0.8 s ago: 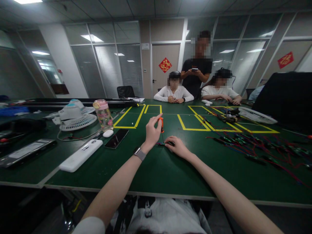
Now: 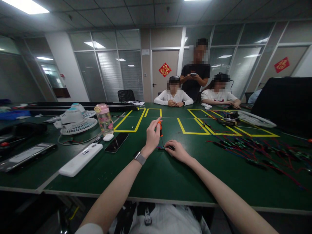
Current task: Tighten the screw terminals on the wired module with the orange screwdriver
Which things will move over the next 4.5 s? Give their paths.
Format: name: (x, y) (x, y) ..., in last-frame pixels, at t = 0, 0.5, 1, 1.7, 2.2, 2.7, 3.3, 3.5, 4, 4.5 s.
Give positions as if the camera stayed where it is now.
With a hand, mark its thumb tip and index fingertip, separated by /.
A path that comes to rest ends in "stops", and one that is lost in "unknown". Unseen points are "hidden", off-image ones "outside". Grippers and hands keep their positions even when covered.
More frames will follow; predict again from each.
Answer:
left hand: (160, 124)/(163, 118) (159, 124)/(162, 117) (159, 124)/(162, 117) (161, 124)/(163, 118) (161, 124)/(163, 118) (164, 125)/(164, 120) (163, 125)/(164, 120) (160, 124)/(163, 117) (163, 125)/(165, 119) (169, 131)/(169, 123)

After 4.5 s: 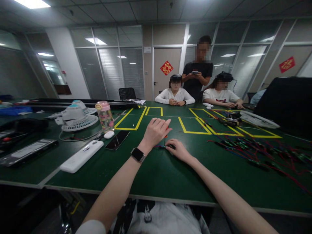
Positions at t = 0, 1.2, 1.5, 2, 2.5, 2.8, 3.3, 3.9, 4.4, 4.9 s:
left hand: (171, 130)/(171, 121) (166, 125)/(168, 119) (170, 129)/(170, 120) (169, 128)/(171, 119) (168, 127)/(171, 119) (170, 128)/(170, 121) (168, 128)/(173, 120) stops

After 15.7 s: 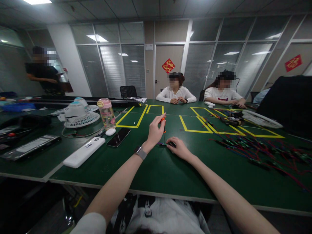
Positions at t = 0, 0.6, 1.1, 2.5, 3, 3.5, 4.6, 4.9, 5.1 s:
orange-handled screwdriver: (164, 129) (164, 129) (164, 129) (165, 129) (165, 129) (165, 128) (157, 124) (150, 120) (162, 133)
left hand: (164, 121)/(167, 114) (168, 122)/(167, 116) (168, 123)/(168, 116) (168, 123)/(168, 116) (169, 124)/(169, 116) (167, 123)/(167, 114) (150, 115)/(147, 110) (156, 116)/(154, 111) (168, 137)/(166, 137)
right hand: (168, 146)/(166, 145) (168, 146)/(166, 145) (168, 145)/(167, 145) (167, 145)/(166, 145) (168, 146)/(166, 146) (168, 146)/(166, 146) (169, 138)/(168, 140) (171, 139)/(167, 140) (172, 140)/(168, 140)

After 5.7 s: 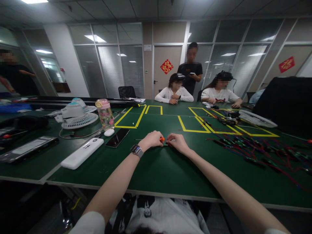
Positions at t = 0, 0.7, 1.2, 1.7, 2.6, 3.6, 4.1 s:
orange-handled screwdriver: (161, 139) (160, 139) (159, 135) stops
small wired terminal module: (165, 144) (165, 146) (165, 144) (166, 142) (246, 168) (251, 163) (251, 162)
left hand: (163, 146)/(163, 143) (163, 146)/(162, 143) (162, 139)/(162, 138) (162, 139)/(161, 138) (162, 134)/(162, 134) stops
right hand: (168, 142)/(167, 141) (166, 148)/(165, 141) (168, 151)/(166, 137) (165, 144)/(163, 142) (242, 169)/(241, 168) (250, 163)/(253, 161) (252, 155)/(256, 158)

